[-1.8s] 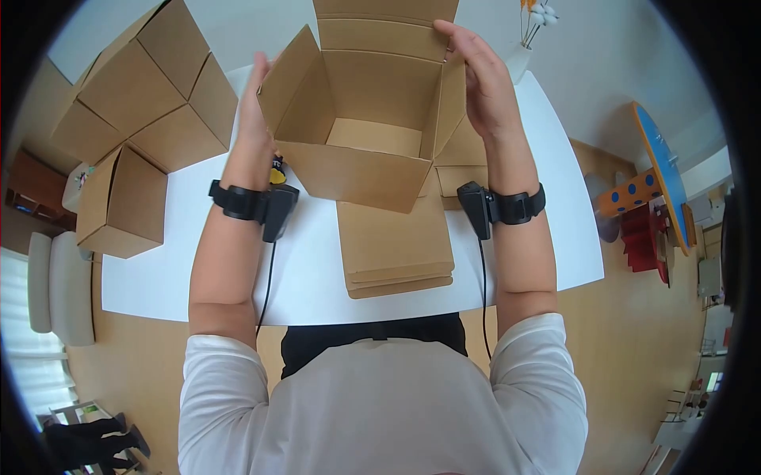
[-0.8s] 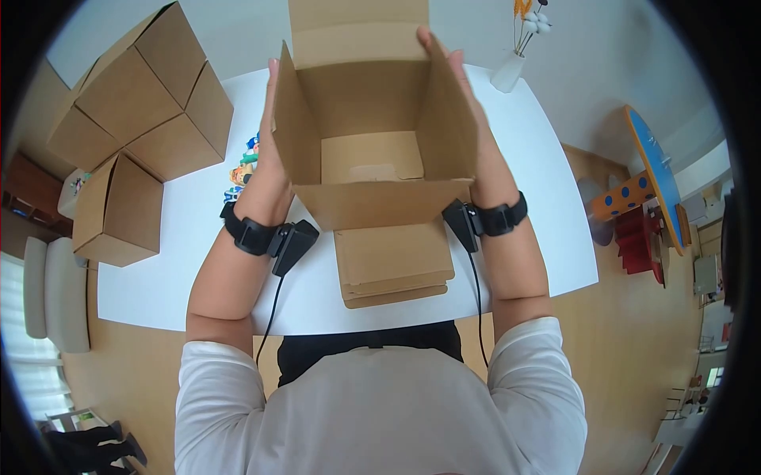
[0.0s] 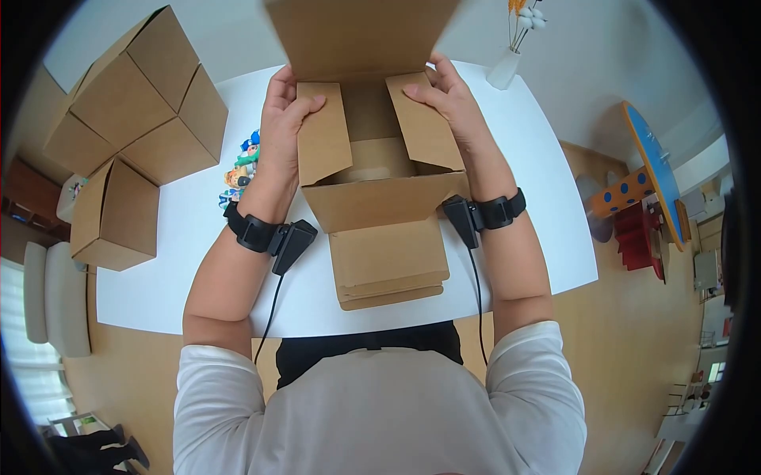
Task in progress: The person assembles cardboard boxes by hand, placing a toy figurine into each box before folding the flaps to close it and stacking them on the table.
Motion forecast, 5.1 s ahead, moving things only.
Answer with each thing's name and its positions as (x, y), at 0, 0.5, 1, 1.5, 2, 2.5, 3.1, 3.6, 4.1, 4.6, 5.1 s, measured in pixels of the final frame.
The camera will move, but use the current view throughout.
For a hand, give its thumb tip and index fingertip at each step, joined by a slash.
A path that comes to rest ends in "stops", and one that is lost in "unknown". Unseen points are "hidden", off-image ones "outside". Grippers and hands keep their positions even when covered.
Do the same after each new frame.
brown cardboard box: (376, 142) (378, 148) (378, 150) (378, 152) (370, 157) (373, 158) (377, 158) (375, 158) (371, 159) stops
left hand: (320, 87)/(314, 65) (308, 89)/(317, 89) (302, 87)/(315, 91) (320, 95)/(317, 99) (340, 152)/(342, 94) (341, 212)/(358, 107) (350, 208)/(370, 116) (342, 228)/(366, 116) (334, 238)/(360, 109) (342, 207)/(356, 106) (345, 206)/(358, 108)
right hand: (408, 80)/(402, 60) (410, 82)/(405, 80) (426, 79)/(398, 80) (413, 88)/(400, 83) (406, 212)/(374, 115) (420, 189)/(374, 113) (416, 191)/(380, 118) (411, 195)/(376, 118) (412, 210)/(371, 109) (386, 199)/(369, 108) (365, 202)/(373, 110)

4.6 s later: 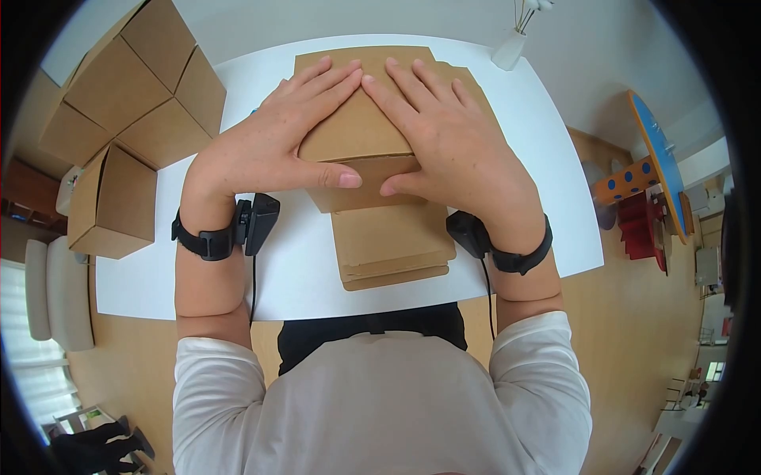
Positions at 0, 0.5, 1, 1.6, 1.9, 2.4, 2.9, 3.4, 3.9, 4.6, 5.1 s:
brown cardboard box: (369, 131) (370, 130) (368, 130) (373, 135) (356, 116) (73, 178) (52, 204) (65, 184) stops
brown folding cardboard box: (391, 232) (391, 232) (391, 232) (391, 232) (391, 232) (391, 232) (391, 232) (391, 232) (391, 232) (391, 232) (394, 143)
left hand: (345, 181)/(359, 78) (348, 179)/(362, 80) (357, 176)/(357, 85) (325, 187)/(294, 122) (275, 244)/(215, 125) (19, 303)/(15, 255) unknown
right hand: (391, 173)/(373, 78) (369, 176)/(378, 81) (375, 177)/(384, 83) (410, 210)/(424, 139) (395, 212)/(404, 152) (91, 236)/(71, 141) (62, 248)/(43, 189) (95, 265)/(83, 207) (110, 266)/(93, 208) (447, 105)/(463, 70) (467, 122)/(482, 90)

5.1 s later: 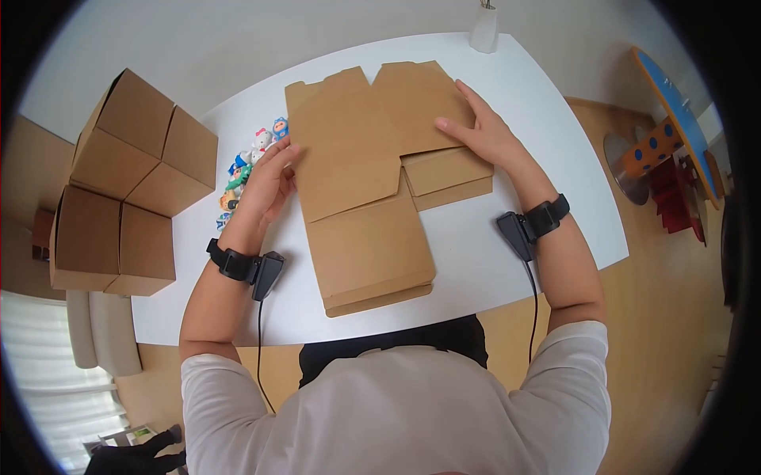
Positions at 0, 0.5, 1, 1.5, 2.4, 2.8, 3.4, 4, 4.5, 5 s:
brown folding cardboard box: (369, 160) (364, 151) (404, 132) (402, 152) (191, 92) (181, 92) (273, 166) (271, 176) (290, 169) (276, 173)
left hand: (295, 142)/(306, 135) (289, 129)/(324, 127) (295, 130)/(327, 123) (286, 134)/(313, 125) (103, 227)/(72, 209) (145, 190)/(125, 186) (224, 231)/(207, 193) (181, 214)/(149, 157) (233, 180)/(212, 136) (236, 179)/(233, 138)
right hand: (435, 122)/(452, 81) (449, 137)/(445, 94) (449, 135)/(446, 101) (449, 136)/(444, 104) (541, 86)/(497, 9) unknown

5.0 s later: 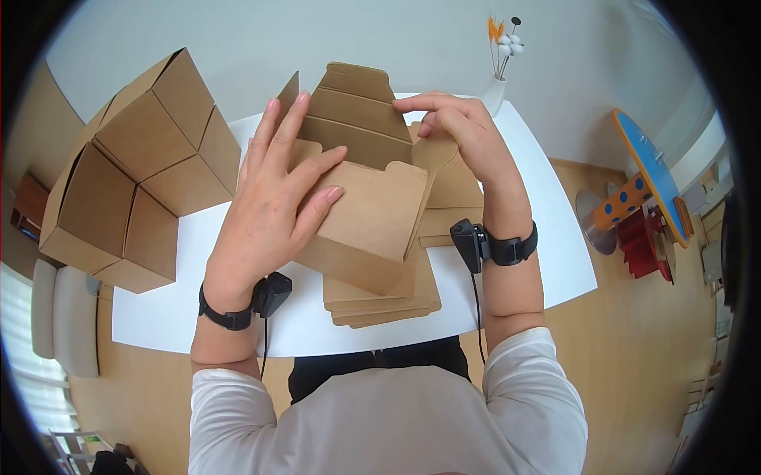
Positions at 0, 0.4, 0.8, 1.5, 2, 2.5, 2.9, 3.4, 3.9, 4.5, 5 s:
brown folding cardboard box: (357, 190) (345, 193) (335, 196) (373, 182) (373, 179) (383, 178) (385, 177) (401, 190) (398, 192) (392, 195) (391, 189)
left hand: (332, 186)/(337, 153) (328, 183)/(306, 127) (306, 192)/(276, 134) (340, 212)/(320, 141) (331, 231)/(342, 158) (345, 228)/(349, 158) (345, 224)/(356, 158) (350, 253)/(375, 195) (350, 251)/(372, 192) (354, 256)/(365, 165) (357, 255)/(324, 171)
right hand: (434, 115)/(398, 108) (425, 120)/(391, 116) (418, 89)/(385, 93) (402, 113)/(389, 86) (388, 121)/(385, 94) (415, 112)/(394, 96) (403, 115)/(392, 107) (404, 176)/(405, 118) (405, 170)/(402, 118) (399, 175)/(395, 125) (406, 111)/(406, 124)

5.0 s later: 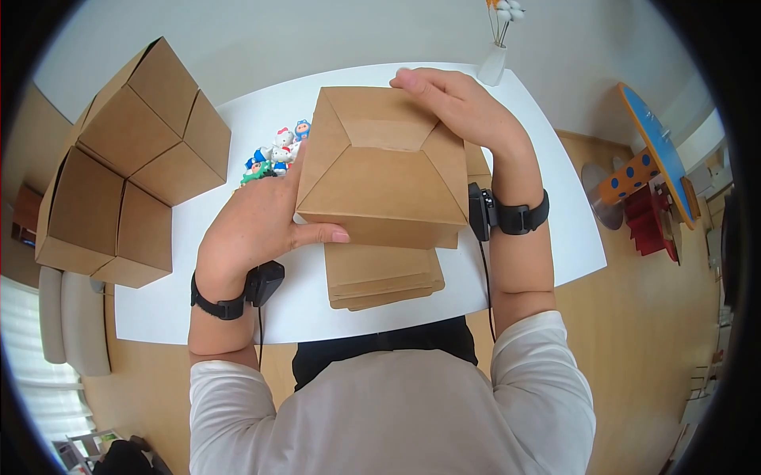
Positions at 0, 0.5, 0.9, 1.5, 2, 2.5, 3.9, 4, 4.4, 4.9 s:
brown folding cardboard box: (383, 166) (392, 137) (385, 93) (343, 145) (359, 149) (357, 152) (368, 145) (363, 143) (372, 149) (366, 154)
black-haired figurine in blue on a yellow base: hidden hidden hidden hidden (267, 193) (274, 193) (365, 161) stops
left hand: (349, 241)/(310, 150) (327, 226)/(297, 216) (266, 179)/(251, 68) (299, 136)/(282, 87) (260, 157)/(265, 137) (281, 191)/(268, 173) (257, 72)/(266, 53) (276, 81)/(282, 59) (312, 107)/(298, 69) (304, 114)/(277, 75)
right hand: (394, 80)/(398, 94) (469, 48)/(454, 69) (595, 39)/(504, 15) (412, 106)/(414, 44) (431, 72)/(437, 33) (427, 78)/(412, 51) (424, 84)/(399, 47) (424, 83)/(398, 45) (421, 44)/(395, 53) (383, 78)/(376, 68)

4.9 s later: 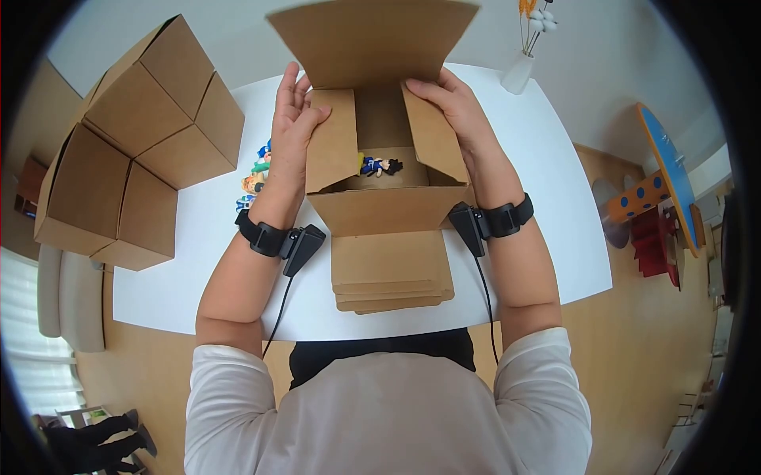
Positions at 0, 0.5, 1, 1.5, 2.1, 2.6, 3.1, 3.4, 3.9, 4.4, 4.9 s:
left hand: (324, 107)/(298, 64) (318, 97)/(324, 93) (310, 109)/(322, 107) (346, 123)/(347, 102) (357, 219)/(370, 116) (357, 199)/(384, 129) (360, 212)/(392, 150) (359, 219)/(392, 154) (351, 239)/(387, 159) (362, 203)/(394, 153) (344, 240)/(382, 185)
right hand: (410, 78)/(403, 66) (410, 90)/(398, 84) (445, 86)/(406, 85) (408, 202)/(393, 105) (421, 201)/(376, 116) (417, 200)/(388, 128) (416, 209)/(383, 130) (413, 203)/(387, 137) unknown

